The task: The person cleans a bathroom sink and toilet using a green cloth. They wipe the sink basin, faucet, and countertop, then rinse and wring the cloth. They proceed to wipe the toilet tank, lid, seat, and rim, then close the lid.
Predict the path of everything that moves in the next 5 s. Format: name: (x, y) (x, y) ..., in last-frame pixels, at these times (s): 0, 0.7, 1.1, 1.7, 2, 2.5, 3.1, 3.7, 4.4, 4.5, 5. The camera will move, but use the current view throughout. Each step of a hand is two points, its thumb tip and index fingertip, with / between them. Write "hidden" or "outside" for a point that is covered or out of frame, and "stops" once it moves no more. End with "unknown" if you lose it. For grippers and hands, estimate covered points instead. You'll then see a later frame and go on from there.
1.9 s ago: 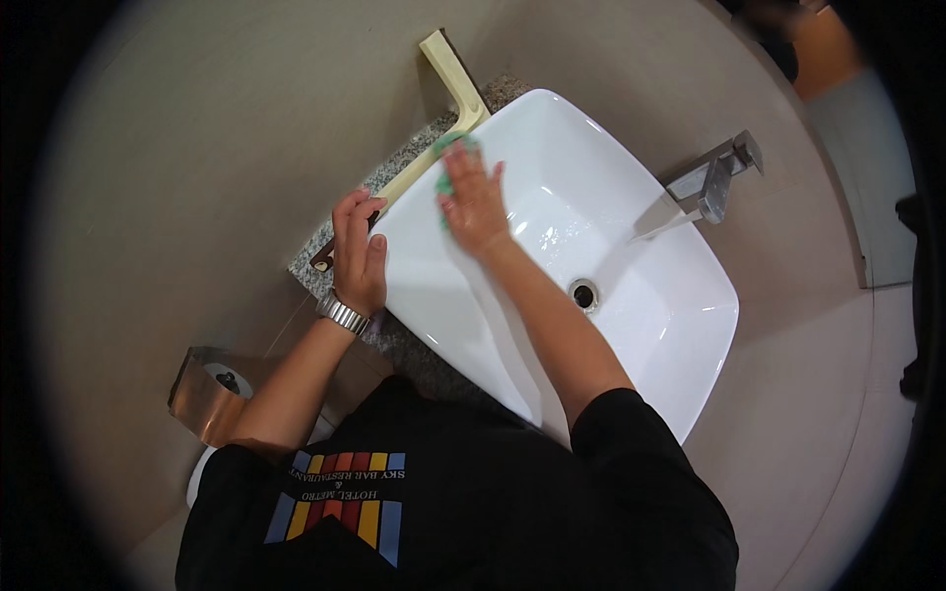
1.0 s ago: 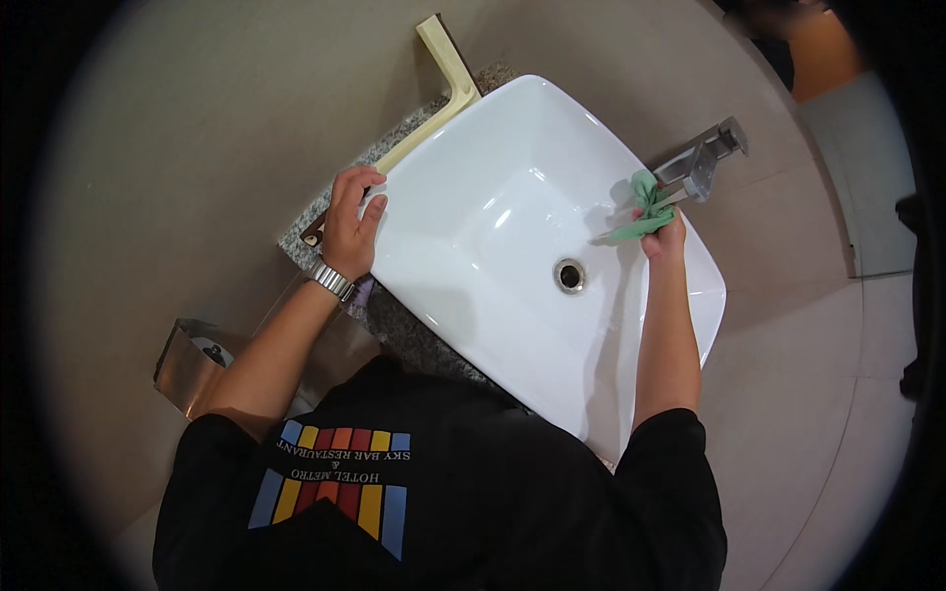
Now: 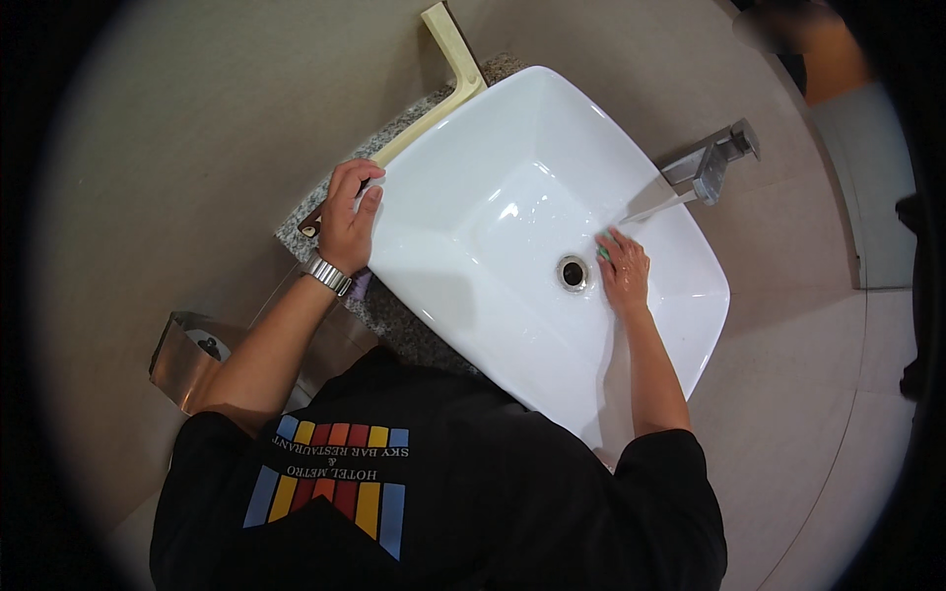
green cloth: (605, 253) (644, 206) (638, 203) (451, 241) (542, 371) (534, 303) (617, 222) (635, 231) (628, 200) (635, 191) (652, 224)
left hand: (378, 187)/(379, 176) (378, 185)/(384, 179) (385, 187)/(385, 180) (398, 196)/(396, 182) (402, 199)/(399, 185) (399, 200)/(397, 188) (394, 196)/(393, 188) unknown
right hand: (601, 257)/(604, 238) (661, 179)/(650, 186) (645, 175)/(645, 176) (444, 273)/(447, 238) (542, 403)/(534, 365) (534, 336)/(526, 301) (627, 200)/(626, 186) (668, 192)/(665, 193) (635, 185)/(637, 179) (640, 173)/(643, 175) (672, 190)/(660, 205)

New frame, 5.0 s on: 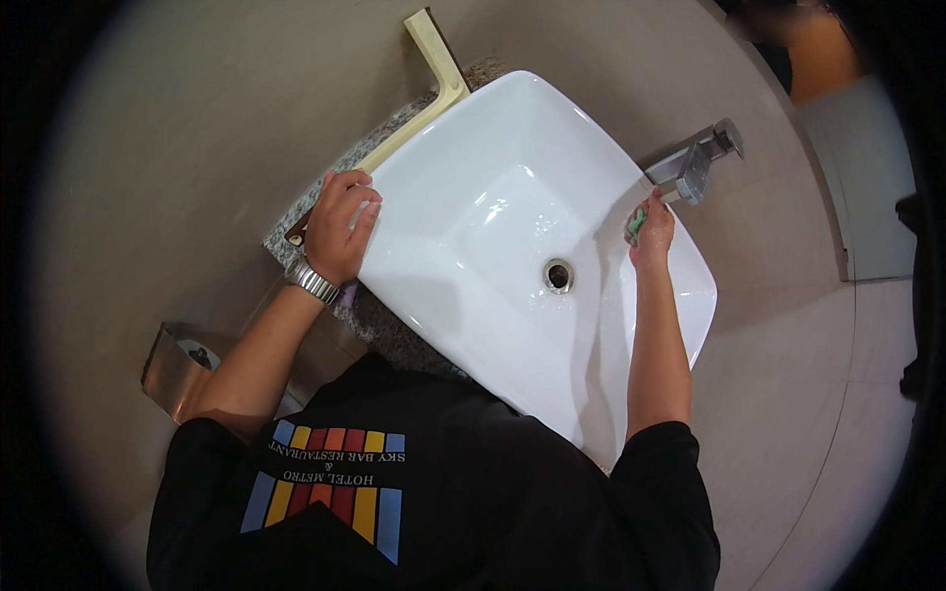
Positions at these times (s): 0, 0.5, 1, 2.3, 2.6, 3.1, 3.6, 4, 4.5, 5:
green cloth: (636, 223) (581, 142) (518, 70) (626, 285) (630, 253) (575, 225) (479, 184) (477, 317) (675, 347) (609, 368)
left hand: (374, 206)/(375, 201) (371, 211)/(372, 206) (371, 217)/(371, 213) (361, 191)/(366, 190) (360, 190)/(365, 190) (365, 194)/(371, 187) (359, 196)/(366, 178) stops
right hand: (655, 189)/(643, 204) (610, 201)/(645, 194) (505, 72)/(521, 52) (636, 274)/(638, 252) (641, 215)/(620, 234) (569, 204)/(562, 209) (496, 145)/(479, 120) (402, 343)/(424, 291) (631, 357)/(643, 335) (561, 384)/(584, 352)

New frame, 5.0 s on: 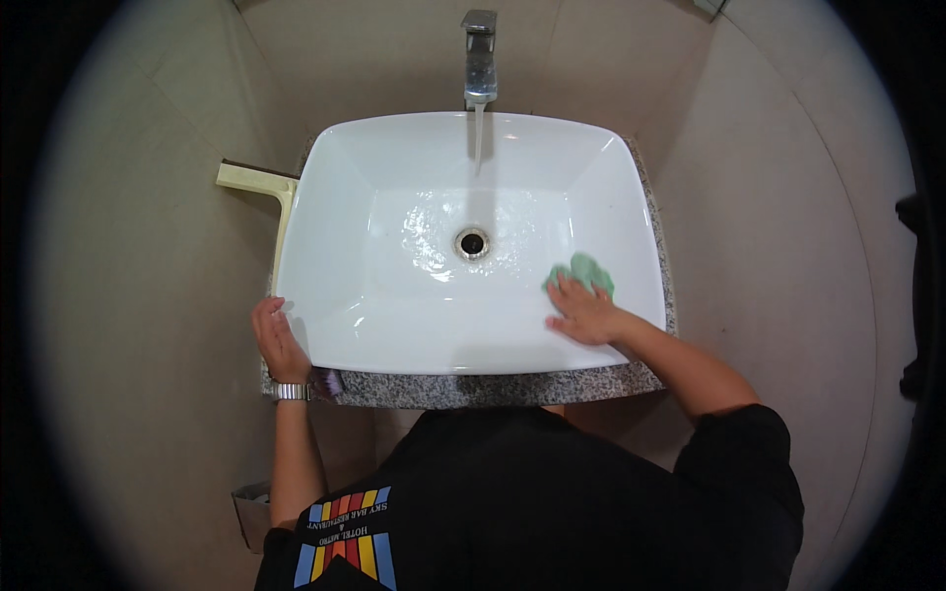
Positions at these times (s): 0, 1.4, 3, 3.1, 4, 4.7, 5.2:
green cloth: (581, 276) (440, 147) (346, 208) (341, 222) (494, 289) (435, 165) (530, 142)
right hand: (548, 323)/(551, 282) (393, 171)/(412, 134) (322, 226)/(329, 188) (321, 248)/(326, 208) (485, 324)/(470, 292) (407, 192)/(418, 155) (507, 150)/(525, 124)

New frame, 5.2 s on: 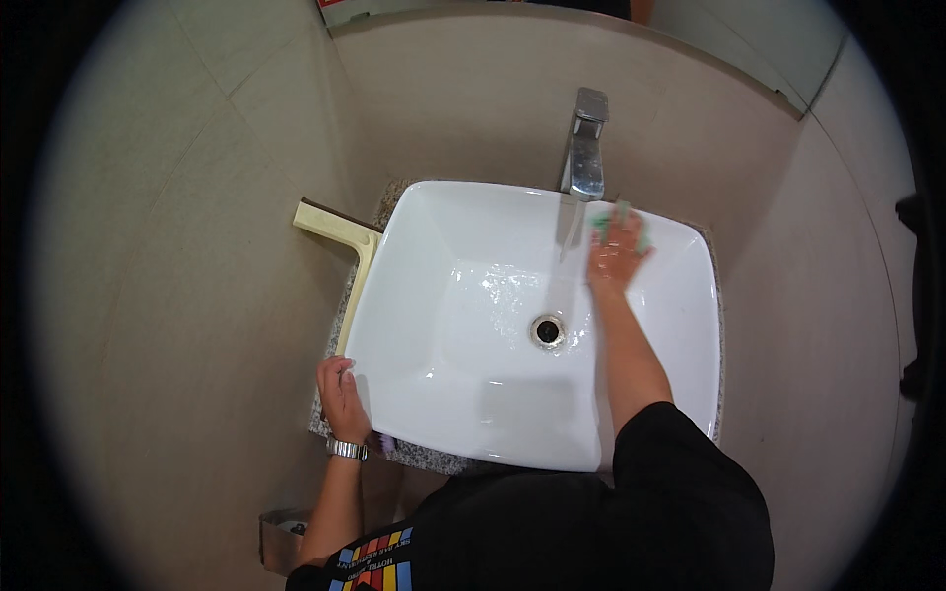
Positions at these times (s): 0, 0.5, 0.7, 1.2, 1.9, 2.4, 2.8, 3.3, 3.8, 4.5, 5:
green cloth: (618, 229) (466, 232) (446, 296) (544, 252) (592, 240) (560, 234) (563, 263) (546, 292) (543, 274) (584, 153) (580, 169)
left hand: (348, 373)/(351, 364) (349, 378)/(353, 369) (351, 375)/(351, 369) (490, 301)/(483, 288) (579, 256)/(569, 230) (562, 215)/(559, 210) (574, 217)/(577, 216) (542, 232)/(551, 238) (516, 227)/(529, 227) (584, 132)/(586, 123) (581, 125)/(584, 123)
right hand: (595, 233)/(616, 209) (445, 256)/(451, 223) (441, 321)/(435, 287) (549, 253)/(548, 249) (630, 216)/(625, 213) (571, 213)/(559, 219) (553, 259)/(551, 257) (544, 302)/(546, 297) (549, 295)/(554, 266) (580, 163)/(581, 157) (589, 171)/(587, 166)

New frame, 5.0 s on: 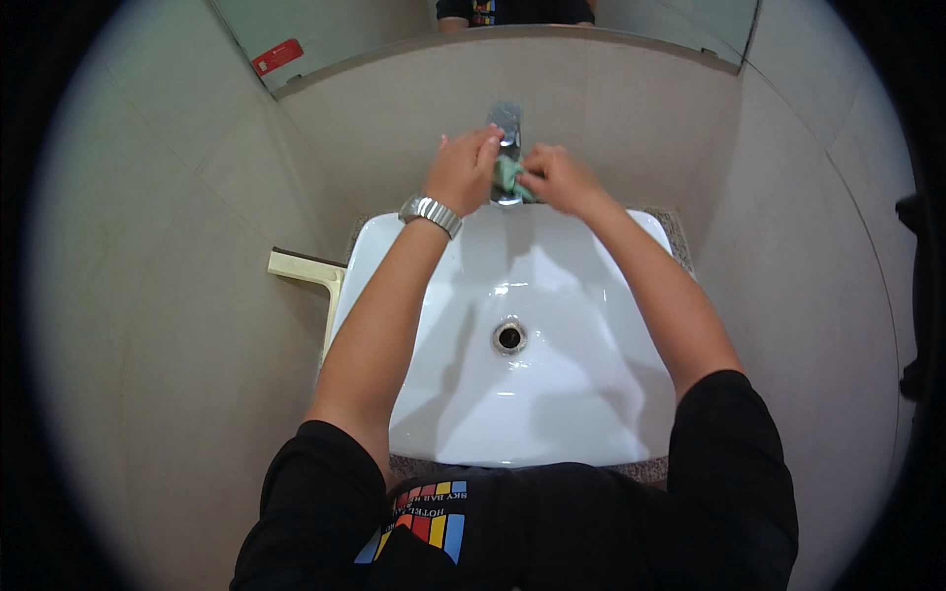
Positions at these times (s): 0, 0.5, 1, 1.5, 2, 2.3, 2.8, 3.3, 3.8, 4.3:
green cloth: (510, 177) (535, 94) (481, 113) (476, 137) (494, 204) (570, 262) (662, 283) (683, 283) (678, 282) (675, 283)
left hand: (491, 138)/(500, 135) (494, 142)/(500, 136) (496, 150)/(499, 135) (434, 172)/(441, 160) (427, 195)/(426, 182) (504, 151)/(508, 116) (500, 111)/(512, 94) (498, 221)/(508, 228) (613, 354)/(612, 312) (473, 418)/(492, 393)
right hand: (517, 178)/(517, 173) (539, 109)/(539, 105) (495, 114)/(498, 110) (496, 140)/(490, 135) (506, 199)/(504, 196) (609, 244)/(597, 241) (686, 259)/(674, 246) (703, 264)/(689, 248) (700, 265)/(687, 247) (696, 265)/(680, 248)

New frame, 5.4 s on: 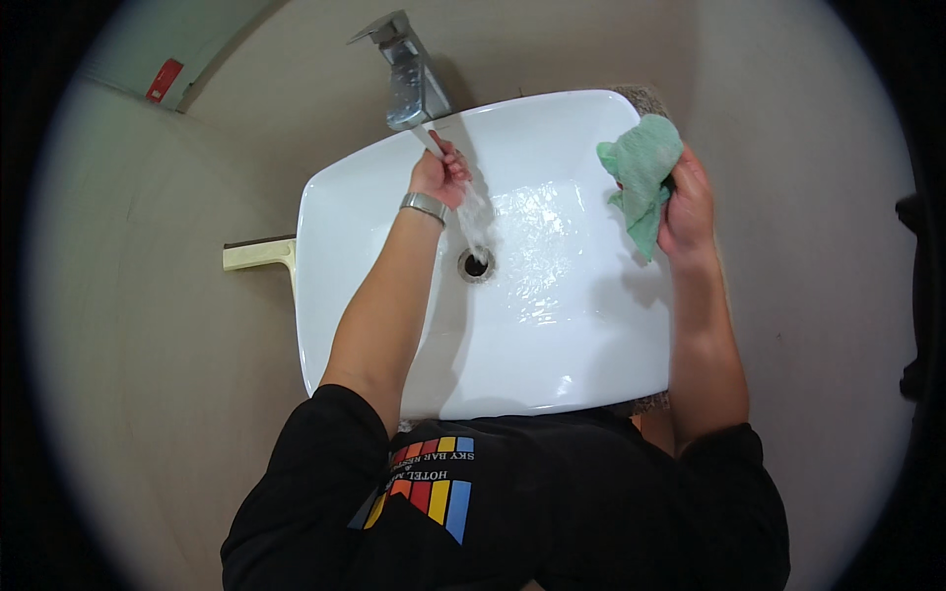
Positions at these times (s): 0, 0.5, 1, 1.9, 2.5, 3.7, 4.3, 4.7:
green cloth: (641, 174) (639, 173) (636, 171) (636, 174) (634, 175) (477, 194) (474, 207) (477, 203)
left hand: (439, 131)/(450, 151) (639, 312)/(626, 253) (433, 347)/(440, 310) (488, 225)/(473, 184) (598, 285)/(595, 237) (454, 172)/(432, 156) (441, 156)/(446, 164) (444, 167)/(438, 158)
right hand: (663, 149)/(642, 129) (660, 147)/(640, 127) (657, 147)/(636, 127) (658, 147)/(636, 129) (659, 148)/(638, 129) (433, 145)/(438, 139) (444, 151)/(446, 146) (459, 164)/(450, 147)

